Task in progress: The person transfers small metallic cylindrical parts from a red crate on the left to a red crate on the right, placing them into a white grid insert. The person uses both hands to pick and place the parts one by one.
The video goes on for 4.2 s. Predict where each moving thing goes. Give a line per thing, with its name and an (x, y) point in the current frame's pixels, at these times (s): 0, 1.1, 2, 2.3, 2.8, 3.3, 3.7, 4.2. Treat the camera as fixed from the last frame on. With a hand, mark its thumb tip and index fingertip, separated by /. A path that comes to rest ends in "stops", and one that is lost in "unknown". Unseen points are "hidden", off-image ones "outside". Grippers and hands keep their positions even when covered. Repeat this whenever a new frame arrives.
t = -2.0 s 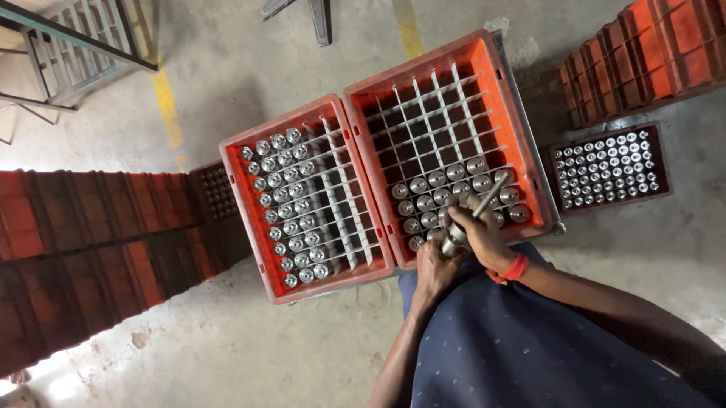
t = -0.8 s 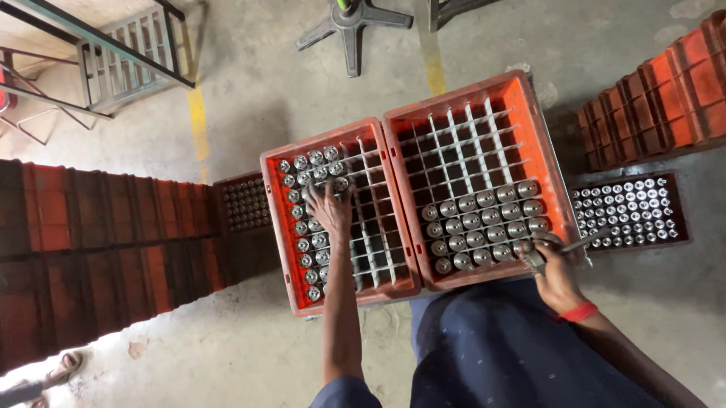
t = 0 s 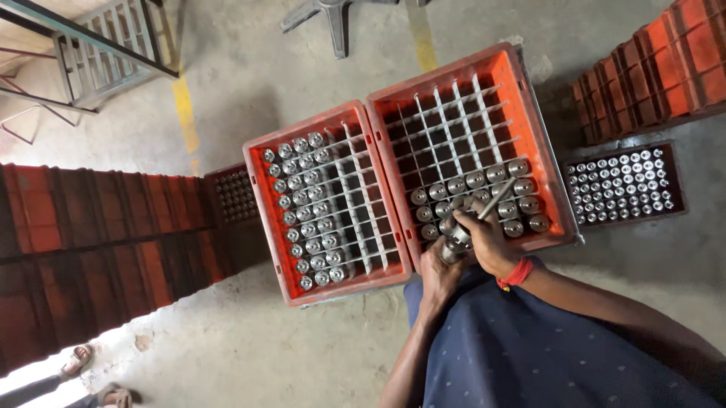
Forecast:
metal ring gauge with rod handle: (474, 221) (535, 233) (478, 224) (478, 230) (524, 194) (547, 233) (540, 250) (479, 213)
small steel cylinder: (450, 252) (413, 179) stops
small steel cylinder: (321, 155) (321, 155) (424, 236) (461, 253) (430, 176) stops
small steel cylinder: (315, 139) (315, 139) (315, 139) (315, 139) (315, 139) (315, 139) (312, 150) (444, 241)
left hand: (465, 254)/(455, 242) (364, 175)/(360, 161) (442, 241)/(430, 231) (475, 262)/(463, 243) (427, 193)/(428, 167) (326, 147)/(306, 131) (328, 152)/(309, 148) (456, 244)/(447, 235)
right hand: (456, 215)/(454, 209) (520, 220)/(519, 218) (462, 217)/(460, 210) (455, 225)/(452, 222) (507, 183)/(504, 180) (533, 220)/(534, 217) (529, 235)/(527, 230) (460, 207)/(458, 202)

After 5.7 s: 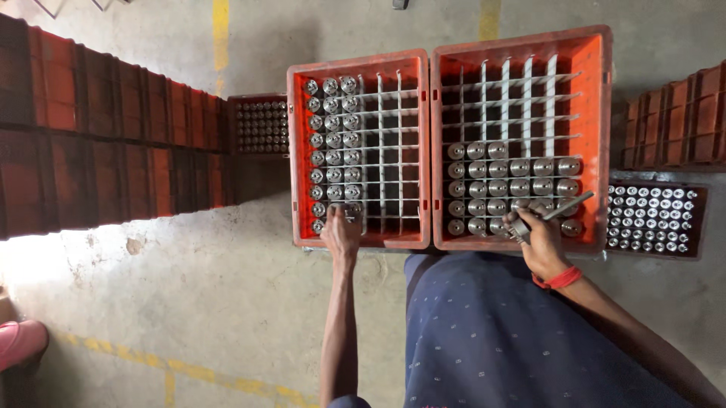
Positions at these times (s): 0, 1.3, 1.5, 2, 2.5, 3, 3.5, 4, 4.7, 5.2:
metal ring gauge with rod handle: (538, 221) (594, 207) (582, 215) (564, 230) (541, 236) (515, 213) (591, 201) (579, 229) (542, 233) (514, 208)
small steel cylinder: (352, 214) (513, 168) (522, 147) stops
small steel cylinder: (361, 202) (361, 202) (361, 202) (349, 225) (326, 232) (487, 236) (526, 194) (543, 146) stops
small steel cylinder: (361, 186) (361, 186) (361, 186) (361, 186) (361, 186) (361, 186) (361, 186) (361, 186) (339, 203) (483, 233)
left hand: (357, 212)/(344, 206) (506, 182)/(499, 154) (502, 162)/(510, 139) (358, 226)/(335, 212) (331, 237)/(318, 226) (480, 247)/(476, 230) (520, 211)/(508, 187) (480, 188)/(481, 179) (349, 206)/(329, 196) (484, 240)/(478, 219)
right hand: (521, 210)/(520, 208) (583, 190)/(585, 185) (571, 199)/(572, 193) (551, 215)/(552, 211) (525, 222)/(525, 218) (500, 200)/(500, 196) (585, 183)/(584, 178) (572, 212)/(568, 206) (527, 219)/(526, 214) (497, 195)/(495, 195)

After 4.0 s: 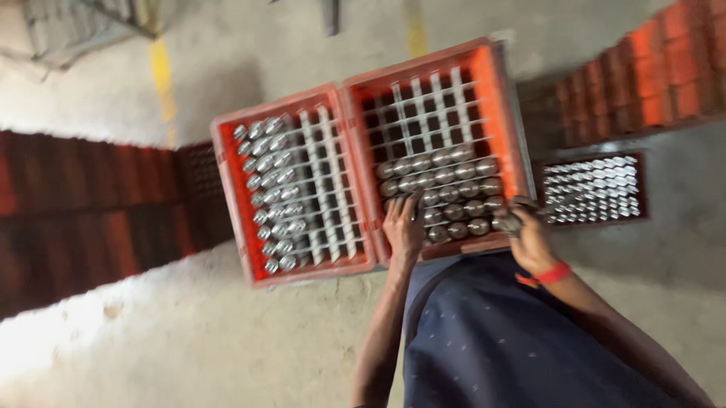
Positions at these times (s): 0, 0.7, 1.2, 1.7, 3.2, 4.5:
metal ring gauge with rod handle: (522, 219) (489, 229) (453, 213) (520, 184) (455, 219) (493, 153)
small steel cylinder: (297, 227) (269, 248) (429, 243) (462, 201) (483, 146) (483, 146)
small steel cylinder: hidden (292, 209) (292, 209) (292, 209) (364, 223) (378, 155)
left hand: (420, 199)/(419, 190) (299, 241)/(277, 235) (436, 247)/(426, 228) (468, 214)/(448, 193) (385, 214)/(380, 221) (374, 176)/(369, 156)
right hand: (512, 203)/(508, 199) (474, 217)/(472, 214) (435, 204)/(434, 204) (510, 168)/(509, 163) (436, 212)/(434, 206) (495, 170)/(476, 135)

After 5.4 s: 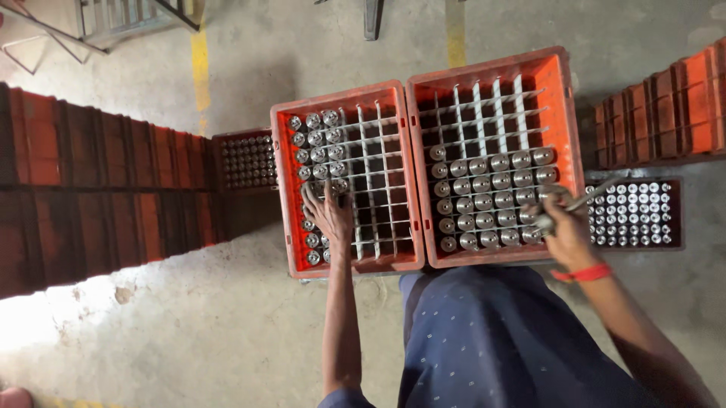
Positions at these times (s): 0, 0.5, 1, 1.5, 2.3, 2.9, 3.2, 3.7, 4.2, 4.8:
metal ring gauge with rod handle: (558, 213) (514, 239) (497, 230) (554, 203) (541, 237) (498, 218) (501, 230) (551, 208) (549, 232) (506, 233)
small steel cylinder: (339, 187) (363, 208) (481, 248) (452, 167) (458, 149) stops
small steel cylinder: (338, 169) (338, 169) (338, 169) (338, 169) (335, 171) (468, 245) (487, 251) (473, 148) stops
small steel cylinder: (336, 152) (336, 152) (336, 152) (336, 152) (336, 152) (336, 152) (336, 152) (336, 152) (338, 150) (393, 199)
left hand: (348, 191)/(328, 179) (382, 205)/(369, 204) (481, 255)/(475, 237) (444, 177)/(432, 152) (351, 172)/(334, 163) (476, 254)/(470, 237) (496, 268)/(490, 257) (450, 168)/(470, 136) (345, 150)/(321, 139) (413, 202)/(406, 207)
right hand: (546, 196)/(543, 193) (500, 228)/(496, 225) (480, 212)/(475, 213) (546, 185)/(543, 183) (531, 224)/(531, 220) (483, 204)/(479, 202) (484, 221)/(478, 221) (546, 189)/(544, 186) (539, 217)/(536, 214) (496, 220)/(491, 214)

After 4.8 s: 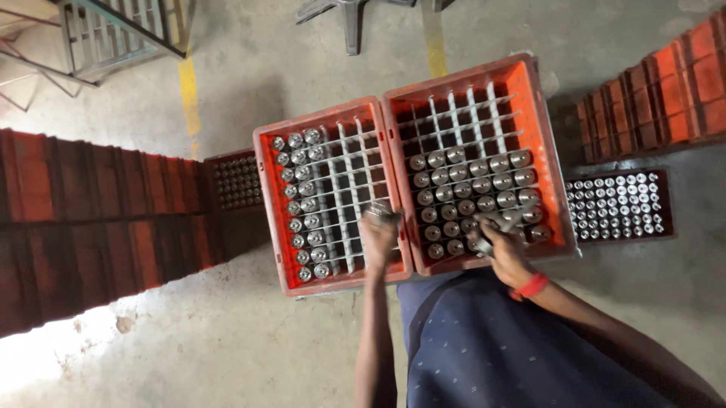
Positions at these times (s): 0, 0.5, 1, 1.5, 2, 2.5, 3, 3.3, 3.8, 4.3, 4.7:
metal ring gauge with rod handle: (495, 236) (490, 231) (568, 192) (559, 229) (540, 253) (486, 223) (503, 228) (504, 219) (554, 211) (561, 242) (551, 262)
small steel cylinder: (378, 212) (474, 254) (468, 175) (475, 149) stops
small steel cylinder: (315, 152) (315, 152) (315, 152) (315, 152) (309, 158) (448, 246) (479, 249) (492, 243) (487, 150) (494, 144) (494, 144)
small steel cylinder: (312, 136) (312, 136) (312, 136) (312, 136) (312, 136) (312, 136) (312, 136) (312, 136) (312, 136) (312, 136) (305, 158)
left hand: (400, 212)/(393, 218) (483, 262)/(471, 245) (465, 188)/(454, 166) (354, 170)/(355, 151) (324, 164)/(305, 155) (458, 250)/(451, 239) (489, 259)/(479, 245) (501, 261)/(493, 244) (463, 171)/(488, 140) (323, 144)/(298, 132) (323, 156)/(302, 150)
right hand: (483, 224)/(478, 218) (473, 221)/(466, 222) (563, 172)/(560, 169) (551, 214)/(547, 206) (530, 235)/(527, 230) (471, 213)/(467, 212) (490, 213)/(485, 213) (489, 209)/(487, 211) (546, 192)/(542, 190) (552, 225)/(548, 219) (545, 242)/(542, 237)

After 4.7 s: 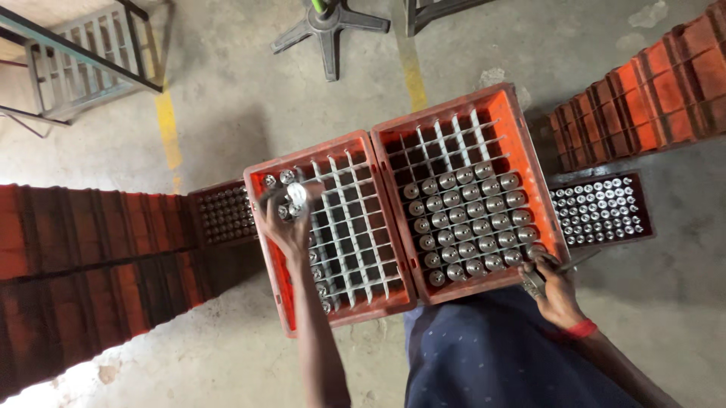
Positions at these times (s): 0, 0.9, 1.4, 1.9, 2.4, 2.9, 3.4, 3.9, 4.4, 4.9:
metal ring gauge with rod handle: (544, 275) (499, 236) (545, 227) (523, 239) (505, 252) (480, 246) (526, 217) (521, 242) (502, 243) (461, 247)
small steel cylinder: (297, 195) (482, 264) (501, 162) stops
small steel cylinder: (322, 308) (322, 308) (322, 308) (318, 302) (294, 322) (466, 273) (416, 198) (400, 175) stops
small steel cylinder: (302, 294) (302, 294) (302, 294) (302, 294) (302, 294) (302, 294) (302, 294) (302, 294) (292, 303) (442, 279)
left hand: (314, 191)/(292, 186) (494, 278)/(486, 261) (481, 188)/(488, 166) (320, 298)/(300, 295) (307, 322)/(292, 301) (473, 275)/(459, 258) (411, 211)/(397, 190) (371, 249)/(366, 236) (301, 298)/(281, 297) (448, 281)/(437, 271)
right hand: (536, 257)/(533, 251) (483, 224)/(481, 225) (536, 209)/(535, 206) (510, 225)/(509, 222) (491, 242)/(486, 238) (463, 236)/(459, 239) (518, 201)/(516, 199) (512, 228)/(511, 226) (486, 231)/(480, 229) (447, 237)/(443, 238)

